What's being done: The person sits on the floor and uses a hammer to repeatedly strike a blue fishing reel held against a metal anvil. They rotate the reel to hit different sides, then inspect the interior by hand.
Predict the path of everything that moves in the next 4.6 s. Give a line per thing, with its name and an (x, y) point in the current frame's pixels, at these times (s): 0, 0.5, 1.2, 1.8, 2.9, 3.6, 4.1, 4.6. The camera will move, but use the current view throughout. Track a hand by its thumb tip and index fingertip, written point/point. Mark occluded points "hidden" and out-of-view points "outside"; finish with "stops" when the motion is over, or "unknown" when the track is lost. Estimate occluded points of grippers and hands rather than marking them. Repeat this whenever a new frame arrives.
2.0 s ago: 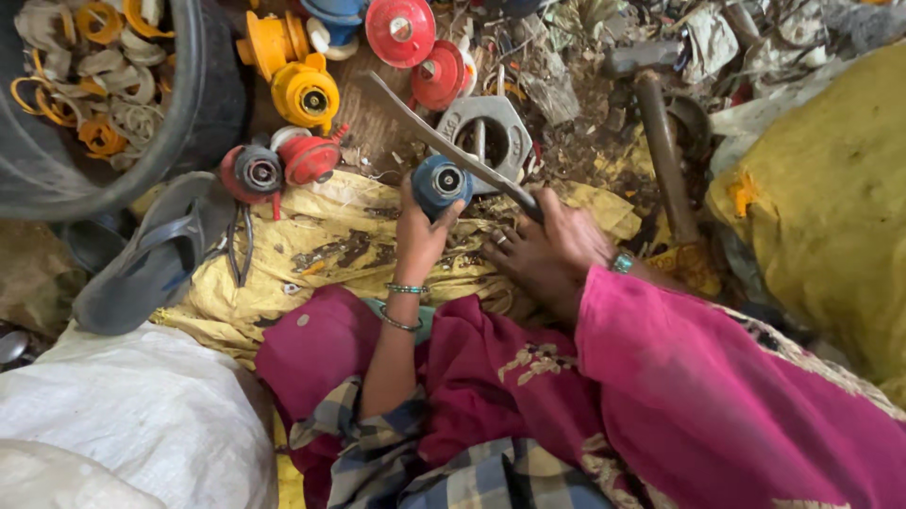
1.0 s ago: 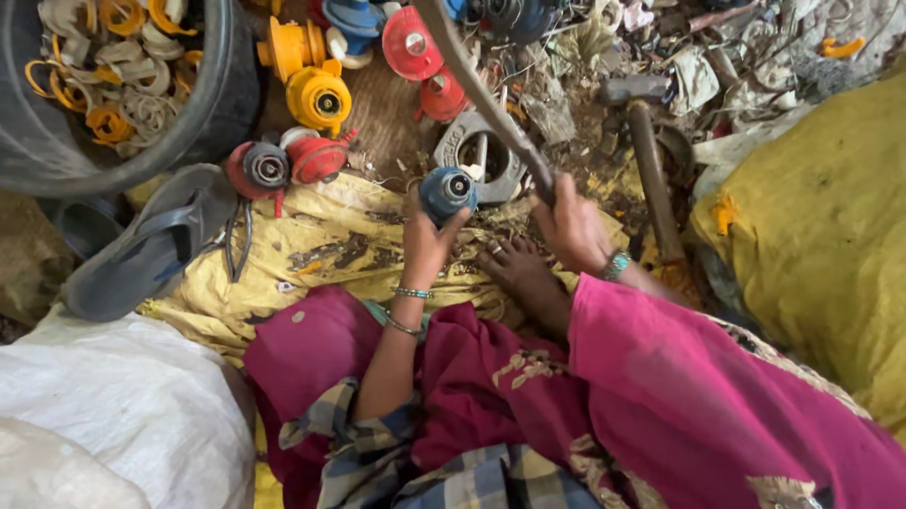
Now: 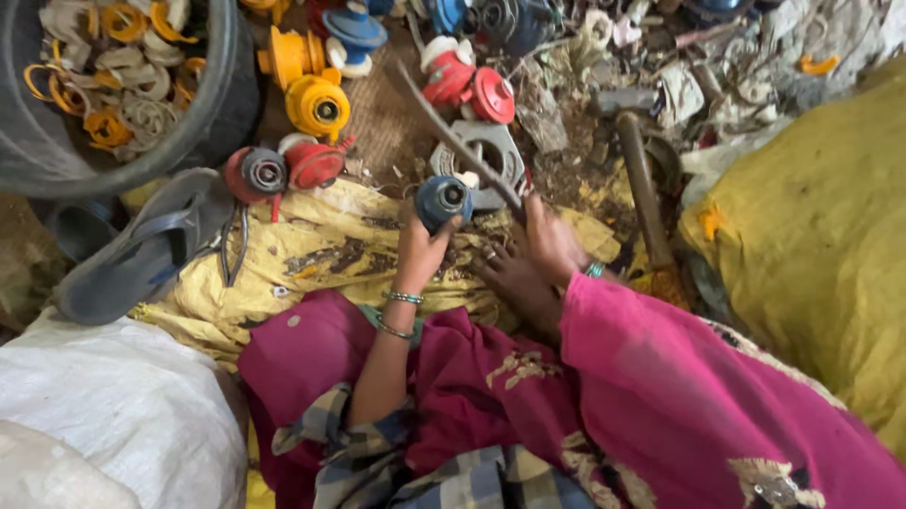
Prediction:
blue reel-shaped gas regulator: (443, 202) (447, 198) (435, 198) (439, 198) (444, 181) (439, 175) stops
long curved metal blade: (464, 151) (469, 153) (465, 164) (564, 102) (613, 152) (553, 170) (550, 163) (555, 124)
left hand: (459, 215)/(429, 188) (459, 217)/(442, 201) (440, 218)/(413, 188) (445, 220)/(416, 230) (445, 206)/(417, 177) (437, 204)/(414, 180) (434, 200)/(411, 182) (427, 182)/(412, 162)
right hand: (514, 224)/(530, 204) (518, 233)/(530, 214) (523, 239)/(533, 218) (495, 278)/(480, 258) stops

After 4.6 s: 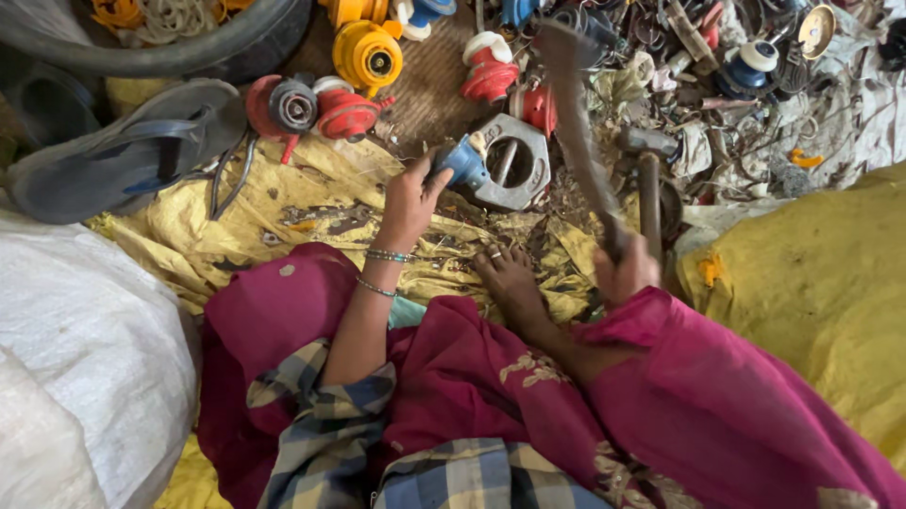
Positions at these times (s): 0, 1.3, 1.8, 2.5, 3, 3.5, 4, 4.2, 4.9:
blue reel-shaped gas regulator: (462, 163) (453, 182) (455, 183) (447, 220) (443, 179) (447, 188) (460, 188) (466, 180) (444, 177)
long curved metal blade: (579, 148) (644, 110) (546, 107) (579, 114) (541, 152) (505, 137) (477, 157) (510, 126) (638, 104)
left hand: (451, 169)/(440, 145) (437, 179)/(422, 199) (438, 178)/(429, 191) (453, 199)/(442, 182) (464, 194)/(444, 150) (462, 204)/(425, 145) (475, 204)/(438, 152) (482, 185)/(439, 143) (463, 196)/(421, 147)
right hand: (488, 278)/(479, 255) (488, 280)/(477, 254) (476, 302)/(477, 256) (486, 281)/(474, 254) (481, 280)/(472, 256) (544, 244)/(560, 230) (488, 283)/(477, 254) (485, 277)/(473, 254) (482, 283)/(470, 258)

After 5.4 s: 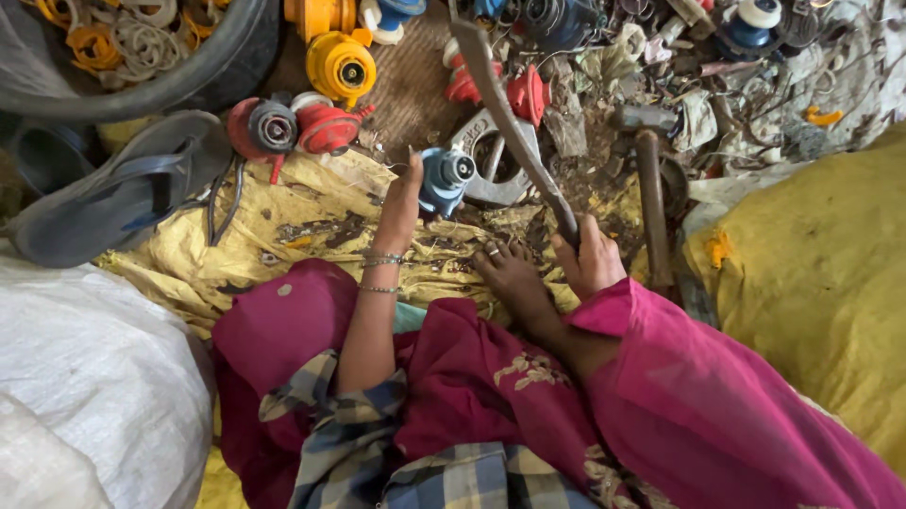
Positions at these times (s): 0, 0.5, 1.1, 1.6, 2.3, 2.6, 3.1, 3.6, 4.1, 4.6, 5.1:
long curved metal blade: (515, 137) (487, 160) (461, 157) (580, 126) (562, 147) (508, 168) (535, 179) (783, 88) (737, 52) (707, 58) (642, 79)
left hand: (417, 158)/(446, 172) (402, 149)/(424, 151) (424, 165)/(432, 166) (421, 156)/(427, 159) (409, 155)/(415, 157) (420, 153)/(423, 166) (413, 147)/(425, 160) (416, 146)/(428, 158) (419, 143)/(431, 153) (410, 141)/(425, 156) (398, 140)/(413, 137)
right hand: (559, 238)/(574, 224) (540, 249)/(554, 235) (528, 253)/(540, 233) (492, 283)/(481, 261) (484, 278)/(473, 255) (563, 249)/(578, 233) (572, 252)/(585, 241) (498, 277)/(483, 250) stops

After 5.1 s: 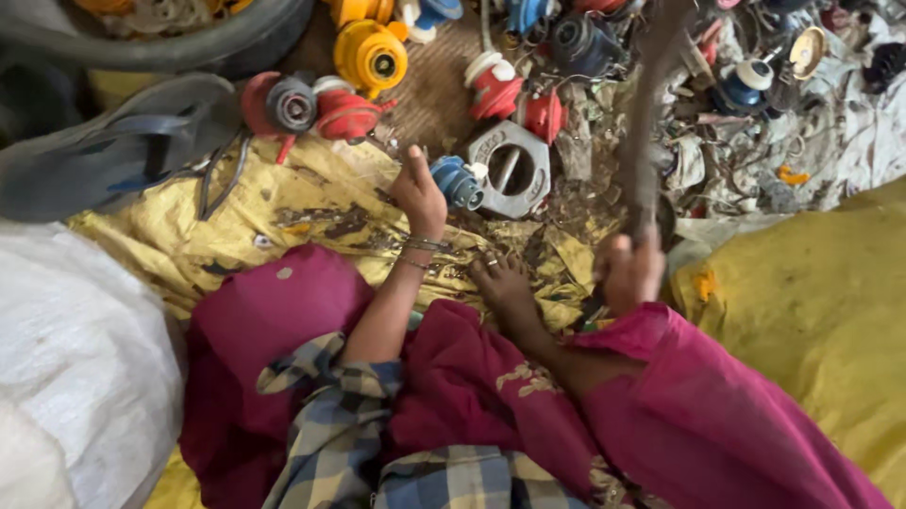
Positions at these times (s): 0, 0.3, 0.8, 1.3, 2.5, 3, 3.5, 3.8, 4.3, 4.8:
blue reel-shaped gas regulator: (456, 182) (458, 185) (459, 189) (452, 188) (430, 177) (431, 176) (438, 187) (431, 191) (444, 203) (446, 201)
long curved metal blade: (647, 120) (562, 169) (575, 167) (600, 161) (501, 193) (497, 197) (496, 191) (497, 179) (472, 191) (493, 176)
left hand: (413, 142)/(425, 141) (420, 148)/(432, 153) (417, 155)/(431, 155) (410, 151)/(425, 169) (407, 147)/(428, 157) (400, 155)/(433, 169) (450, 211)/(438, 179) (448, 210)/(432, 202) (452, 214)/(434, 187) (456, 215)/(431, 194)
right hand: (483, 284)/(474, 261) (485, 287)/(476, 262) (480, 289)/(474, 263) (471, 299)/(474, 263) (527, 263)/(538, 262) (523, 268)/(530, 263) (533, 267)/(528, 261) (532, 259)/(542, 252) (481, 285)/(476, 265) (530, 247)/(546, 242)

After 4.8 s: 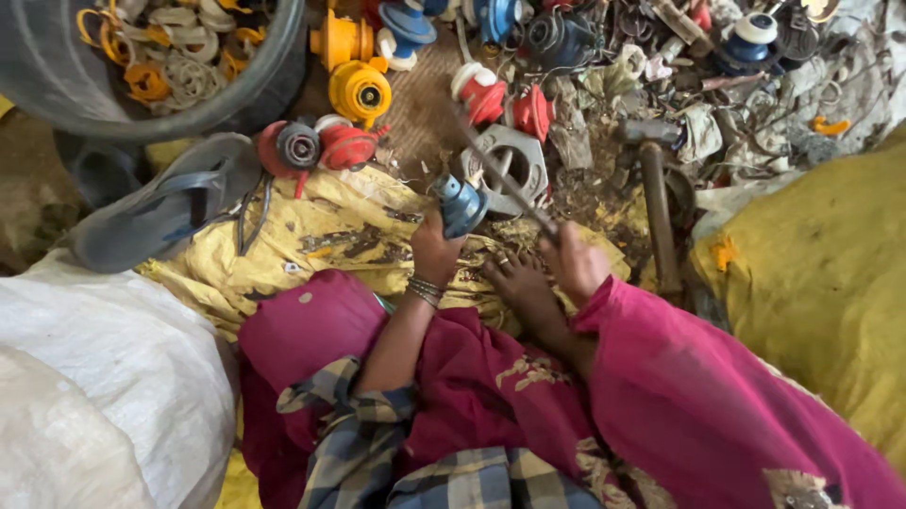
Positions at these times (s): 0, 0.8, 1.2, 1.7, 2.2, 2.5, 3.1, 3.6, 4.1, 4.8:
blue reel-shaped gas regulator: (460, 205) (467, 204) (467, 202) (468, 198) (465, 196) (468, 195) (466, 193) (450, 190) (451, 179) (458, 174)
long curved metal blade: (501, 174) (643, 116) (621, 99) (600, 97) (586, 85) (593, 85) (611, 84) (500, 189) (525, 103) (538, 81)
left hand: (471, 218)/(445, 201) (475, 218)/(447, 193) (476, 216)/(446, 190) (478, 212)/(446, 189) (482, 206)/(441, 182) (479, 204)/(437, 183) (474, 209)/(444, 182) (463, 199)/(439, 185) (458, 188)/(437, 173) (466, 185)/(440, 161)
right hand: (548, 237)/(564, 230) (566, 239)/(571, 221) (518, 263)/(514, 238) (517, 275)/(507, 252) (505, 278)/(493, 254) (530, 258)/(531, 233) (592, 219)/(602, 201) (550, 273)/(544, 228) (567, 195)/(585, 186) (582, 192)/(584, 169)

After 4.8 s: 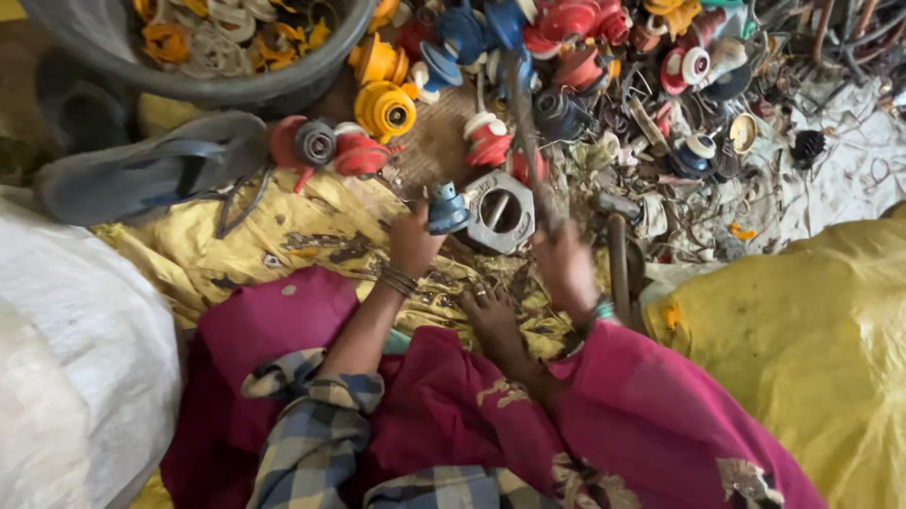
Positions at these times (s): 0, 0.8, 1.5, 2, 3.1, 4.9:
blue reel-shaped gas regulator: (447, 211) (450, 213) (449, 211) (449, 213) (463, 231) (662, 227)
long curved metal blade: (529, 148) (794, 191) hidden hidden (605, 219) (567, 223)
left hand: (453, 222)/(434, 196) (454, 222)/(434, 203) (452, 221)/(435, 196) (460, 225)/(430, 208) (471, 258)/(476, 232) (326, 173)/(355, 175)
right hand: (551, 248)/(555, 229) (474, 294)/(476, 270) (501, 258)/(511, 247) (469, 293)/(478, 277) (593, 280)/(608, 270) (493, 300)/(489, 266)

